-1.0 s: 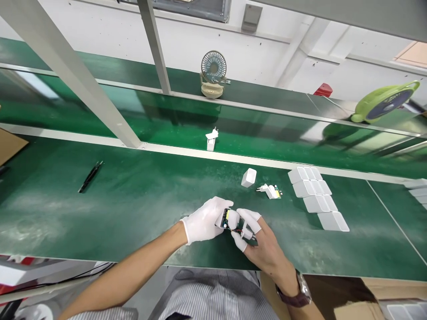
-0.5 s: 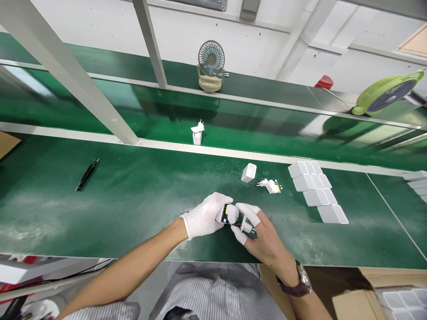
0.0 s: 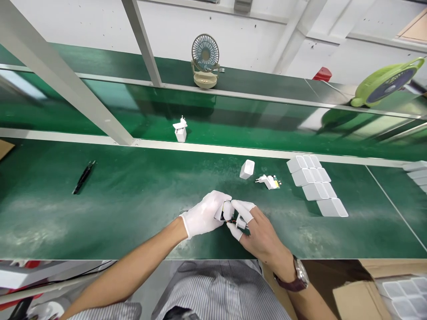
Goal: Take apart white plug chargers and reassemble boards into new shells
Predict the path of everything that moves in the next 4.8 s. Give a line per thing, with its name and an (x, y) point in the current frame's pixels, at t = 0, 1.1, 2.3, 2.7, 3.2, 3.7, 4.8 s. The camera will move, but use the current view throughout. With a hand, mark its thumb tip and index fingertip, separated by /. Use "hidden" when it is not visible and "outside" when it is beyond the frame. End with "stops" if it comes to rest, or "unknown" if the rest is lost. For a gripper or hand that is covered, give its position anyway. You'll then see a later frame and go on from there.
white charger shell: hidden (237, 225) (227, 206) (224, 202) (224, 201) (223, 217) (219, 200)
circuit board with white plug cap: (232, 214) hidden (224, 214) (226, 191) (226, 191) (238, 212) (286, 205)
right hand: (234, 222)/(231, 202) (244, 213)/(232, 208) (243, 222)/(236, 205) (247, 217)/(245, 202) (245, 214)/(243, 202) (239, 226)/(240, 197) (298, 221)/(306, 202)

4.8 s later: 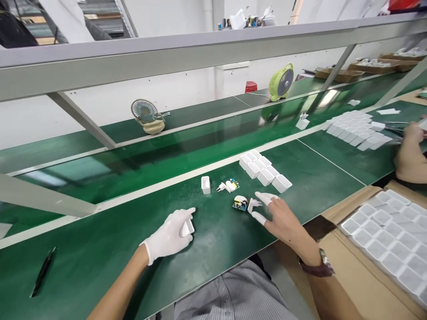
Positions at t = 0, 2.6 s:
circuit board with white plug cap: (244, 204) (233, 4)
left hand: (189, 237)/(196, 210) (184, 229)/(186, 210)
right hand: (256, 214)/(254, 195) (238, 23)/(221, 1)

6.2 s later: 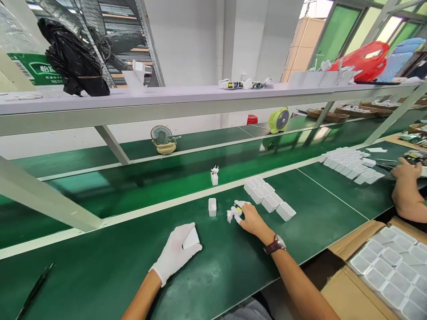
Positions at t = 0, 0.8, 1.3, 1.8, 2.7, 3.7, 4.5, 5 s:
white charger shell: (191, 238) (193, 238) (197, 249) (198, 252) (199, 258) stops
circuit board with white plug cap: (236, 213) (243, 216) (216, 245) (204, 252) stops
left hand: (196, 245)/(194, 225) (201, 243)/(195, 227) (208, 261)/(200, 242) unknown
right hand: (240, 217)/(235, 208) (244, 222)/(244, 214) (225, 255)/(217, 234) (217, 262)/(205, 243) (214, 260)/(201, 244) (213, 258)/(200, 245) (212, 260)/(201, 238) (213, 260)/(203, 238)

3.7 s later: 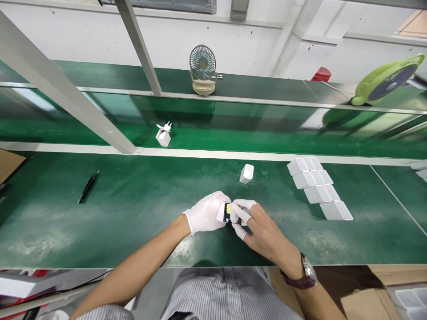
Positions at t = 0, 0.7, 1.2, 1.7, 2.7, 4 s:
white charger shell: (222, 212) (223, 212) (221, 212) (229, 207) (231, 206) (240, 208)
circuit board with white plug cap: (233, 213) (234, 214) (234, 214) (226, 217) (224, 197) (231, 200)
left hand: (225, 218)/(224, 220) (225, 217)/(226, 221) (226, 219)/(225, 222) (229, 213)/(230, 202) (226, 202)/(224, 199) (229, 208)/(233, 199)
right hand: (238, 221)/(230, 205) (237, 221)/(234, 200) (238, 223)/(237, 202) (247, 220)/(243, 203) (236, 217)/(228, 208) (244, 217)/(244, 206)

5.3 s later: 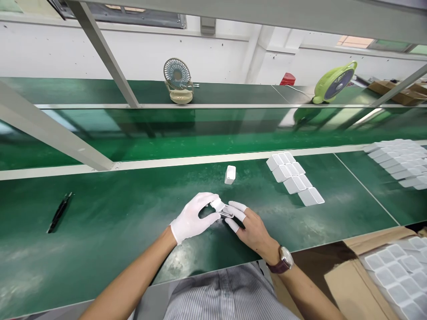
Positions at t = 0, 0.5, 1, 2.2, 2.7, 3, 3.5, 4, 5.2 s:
white charger shell: (226, 212) (209, 223) (193, 225) (177, 138) (314, 119) stops
circuit board with white plug cap: (218, 204) (203, 204) hidden (167, 136) (297, 113) stops
left hand: (217, 213)/(220, 201) (226, 233)/(224, 200) (221, 225)/(218, 202) (168, 141)/(164, 142) (263, 196)/(264, 189) (267, 195)/(269, 192) (264, 188)/(263, 195) (265, 194)/(265, 195) unknown
right hand: (231, 219)/(226, 206) (231, 210)/(223, 211) (225, 213)/(216, 217) (289, 159)/(273, 152) (288, 163)/(270, 156) (289, 164)/(272, 157) (292, 166)/(270, 158) (289, 166)/(270, 160) (286, 165)/(267, 155)

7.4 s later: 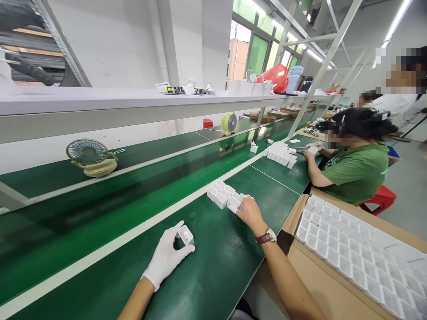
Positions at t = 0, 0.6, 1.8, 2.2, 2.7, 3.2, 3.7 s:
white charger shell: (186, 236) (185, 236) (184, 250) (169, 250) (151, 249) (153, 246) (152, 254)
right hand: (233, 206)/(241, 201) (251, 212)/(249, 204) (191, 259)/(185, 234) (176, 241)/(169, 234) (165, 249)/(165, 247) (163, 245)/(161, 238) (165, 248)/(160, 245)

